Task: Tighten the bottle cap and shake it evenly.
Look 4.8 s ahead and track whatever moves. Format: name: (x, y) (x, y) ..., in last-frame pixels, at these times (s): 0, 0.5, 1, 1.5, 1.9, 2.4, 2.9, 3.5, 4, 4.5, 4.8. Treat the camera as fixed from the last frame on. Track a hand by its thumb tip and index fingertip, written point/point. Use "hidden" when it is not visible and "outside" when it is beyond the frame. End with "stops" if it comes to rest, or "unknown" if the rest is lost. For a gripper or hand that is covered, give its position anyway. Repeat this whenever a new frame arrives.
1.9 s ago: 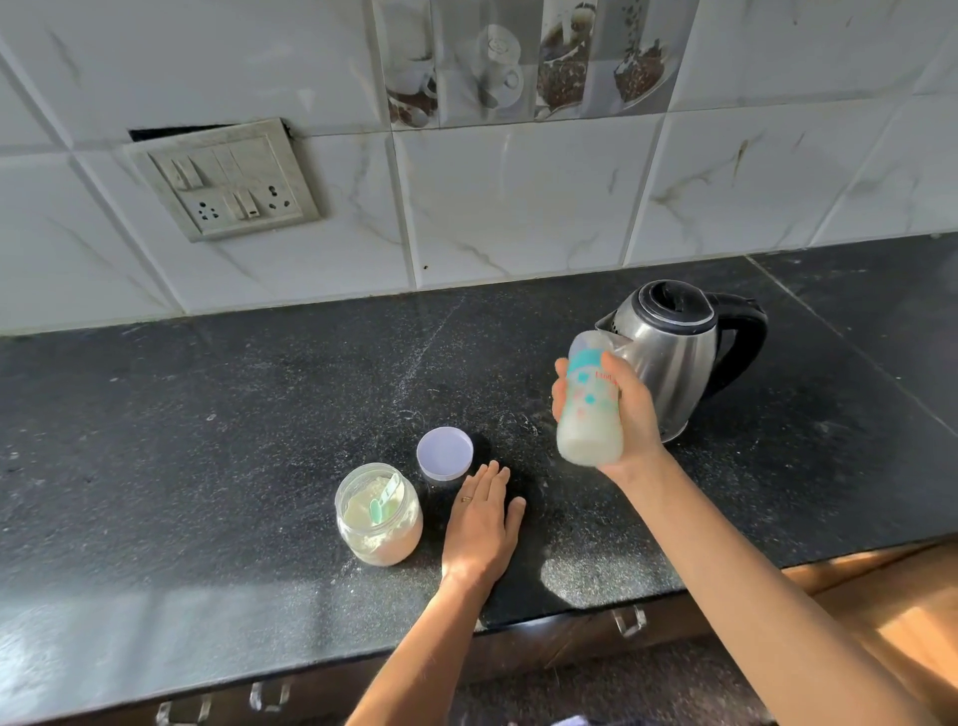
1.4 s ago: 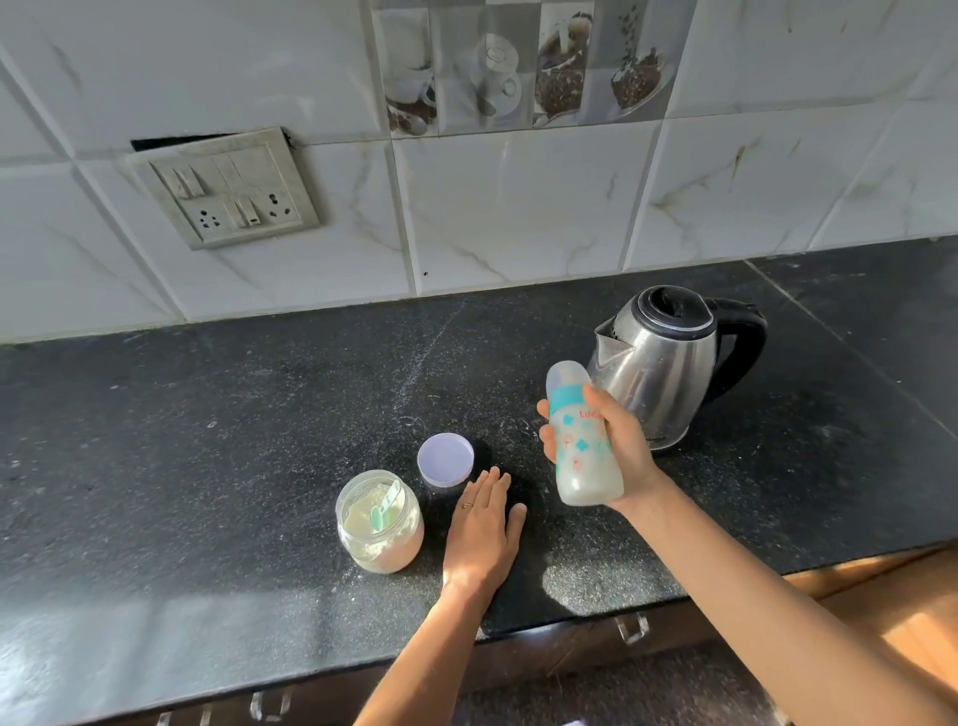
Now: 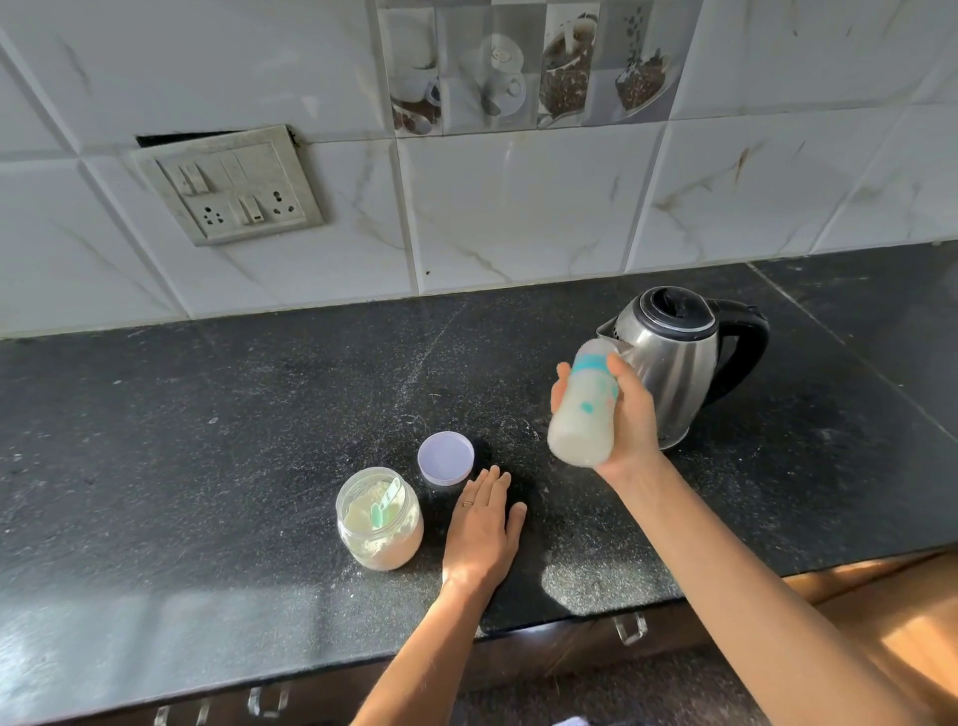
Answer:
baby bottle with teal collar: (587, 404) (590, 417) (595, 399) (584, 414) (583, 405) (581, 435) (584, 422) (587, 416) (591, 427) (600, 439) (585, 436)
right hand: (597, 354)/(565, 356) (604, 357)/(566, 366) (606, 345)/(558, 359) (586, 361)/(541, 364) (596, 356)/(563, 366) (578, 379)/(542, 385) (591, 368)/(549, 378) (607, 366)/(559, 368) (598, 367)/(560, 367) (591, 373)/(546, 367) (574, 385)/(534, 382)

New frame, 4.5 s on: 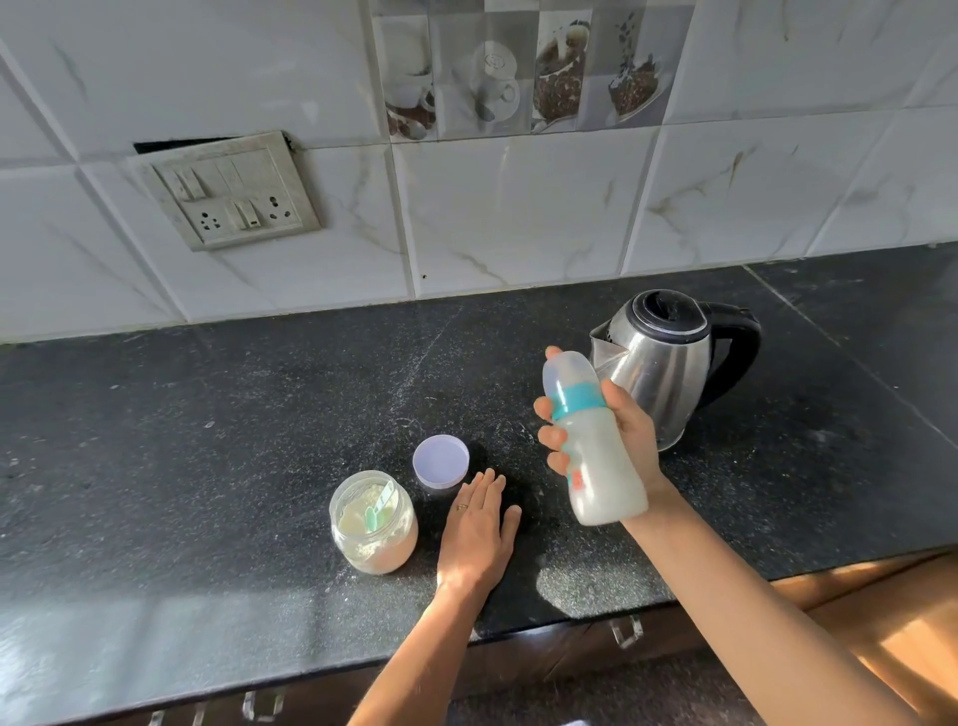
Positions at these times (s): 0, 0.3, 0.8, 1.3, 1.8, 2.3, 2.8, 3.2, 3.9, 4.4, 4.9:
baby bottle with teal collar: (591, 442) (576, 439) (569, 414) (578, 400) (572, 398) (561, 417) (565, 411) (552, 437) (565, 423) (572, 404) (580, 423)
right hand: (581, 376)/(538, 370) (564, 388)/(526, 385) (585, 374)/(548, 369) (578, 355)/(532, 361) (580, 357)/(540, 356) (558, 383)/(529, 363) (563, 359)/(539, 362) (531, 390)/(521, 372) (559, 365)/(542, 373) (578, 338)/(566, 323) (574, 354)/(535, 371)

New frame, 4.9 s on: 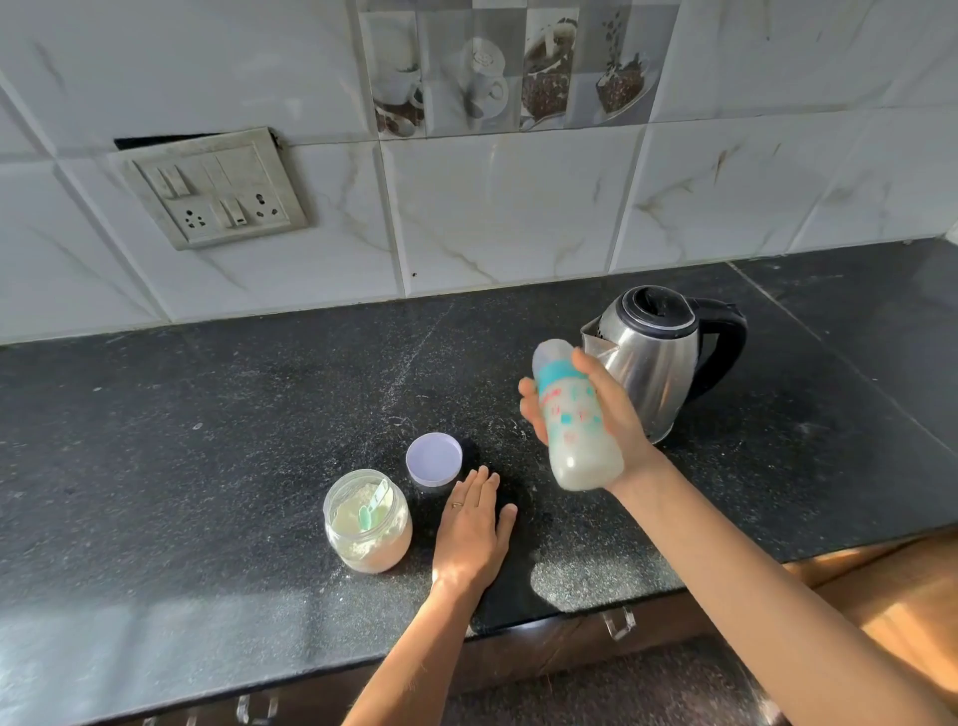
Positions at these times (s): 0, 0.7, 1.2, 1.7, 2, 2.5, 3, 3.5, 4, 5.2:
baby bottle with teal collar: (573, 418) (573, 442) (589, 424) (597, 396) (593, 404) (588, 400) (589, 426) (589, 405) (578, 394) (566, 445)
right hand: (567, 349)/(528, 367) (570, 384)/(532, 387) (604, 358)/(546, 371) (616, 333)/(572, 336) (610, 343)/(564, 349) (603, 337)/(558, 345) (587, 348)/(546, 339) (596, 344)/(549, 346) (600, 338)/(560, 350) (565, 374)/(527, 374)

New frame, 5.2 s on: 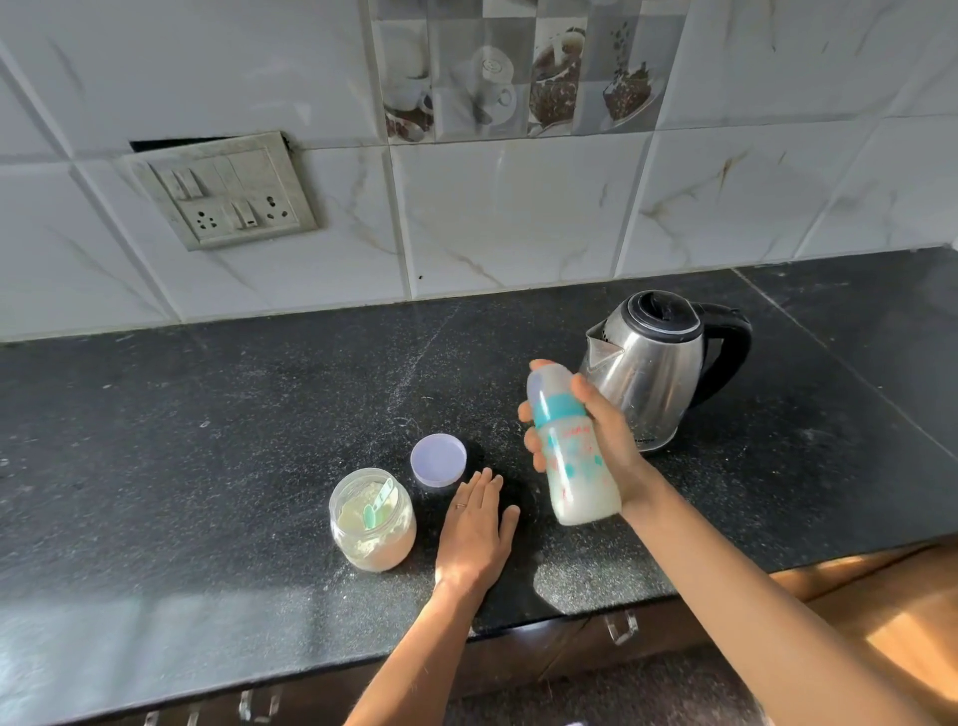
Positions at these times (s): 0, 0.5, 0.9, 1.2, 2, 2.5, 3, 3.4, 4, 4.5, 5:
baby bottle with teal collar: (570, 446) (579, 417) (582, 456) (593, 436) (591, 425) (582, 414) (571, 405) (589, 384) (572, 373) (580, 404) (587, 390)
right hand: (571, 375)/(532, 375) (595, 362)/(552, 370) (579, 380)/(542, 374) (596, 365)/(557, 359) (590, 358)/(545, 362) (586, 351)/(542, 361) (574, 345)/(542, 322) (588, 347)/(549, 358) (561, 346)/(534, 360) (549, 346)/(507, 360) (559, 339)/(509, 349)

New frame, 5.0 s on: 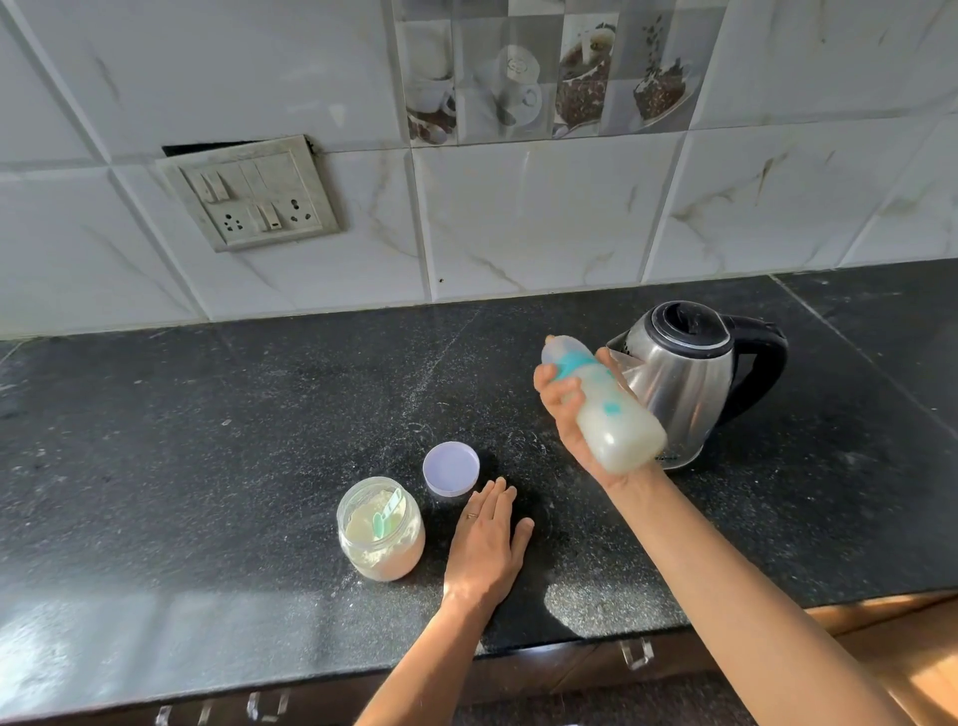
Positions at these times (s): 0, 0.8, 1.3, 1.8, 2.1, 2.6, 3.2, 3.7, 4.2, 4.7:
baby bottle with teal collar: (603, 407) (595, 397) (588, 409) (586, 428) (596, 418) (596, 434) (596, 432) (602, 455) (593, 418) (580, 417)
right hand: (576, 352)/(523, 361) (589, 340)/(542, 348) (604, 359)/(557, 362) (593, 367)/(550, 372) (607, 365)/(563, 367) (599, 370)/(565, 363) (598, 365)/(564, 353) (593, 384)/(563, 364) (590, 380)/(566, 393) (586, 375)/(565, 390)

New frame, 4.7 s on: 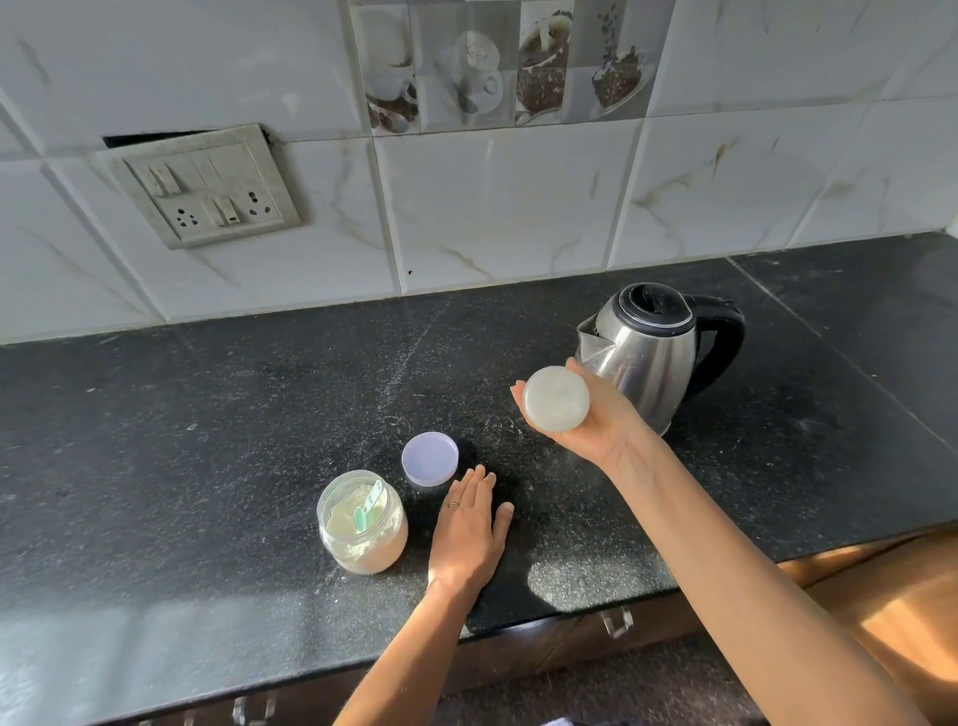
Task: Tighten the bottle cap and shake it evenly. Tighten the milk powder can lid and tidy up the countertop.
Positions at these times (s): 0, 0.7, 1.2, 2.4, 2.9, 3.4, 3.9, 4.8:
baby bottle with teal collar: (555, 398) (524, 413) (522, 418) stops
round lavender lid: (430, 458) (430, 458) (430, 458) (425, 465) (347, 507) (349, 506) (348, 511) (365, 452)
clear milk powder jar: (362, 522) (362, 522) (362, 522) (367, 520) (365, 530) (366, 525) (364, 532) (375, 478)
left hand: (506, 498)/(492, 469) (506, 496)/(491, 468) (505, 495)/(491, 468) (388, 541)/(332, 491) (386, 537)/(330, 495) (382, 541)/(333, 498) (383, 541)/(327, 498) (396, 492)/(340, 449)
right hand: (559, 357)/(539, 373) (518, 416)/(512, 357) (515, 428)/(506, 380) (421, 499)/(412, 426) (368, 543)/(311, 492) (305, 517)/(377, 482) (353, 540)/(322, 492) (515, 471)/(532, 440)

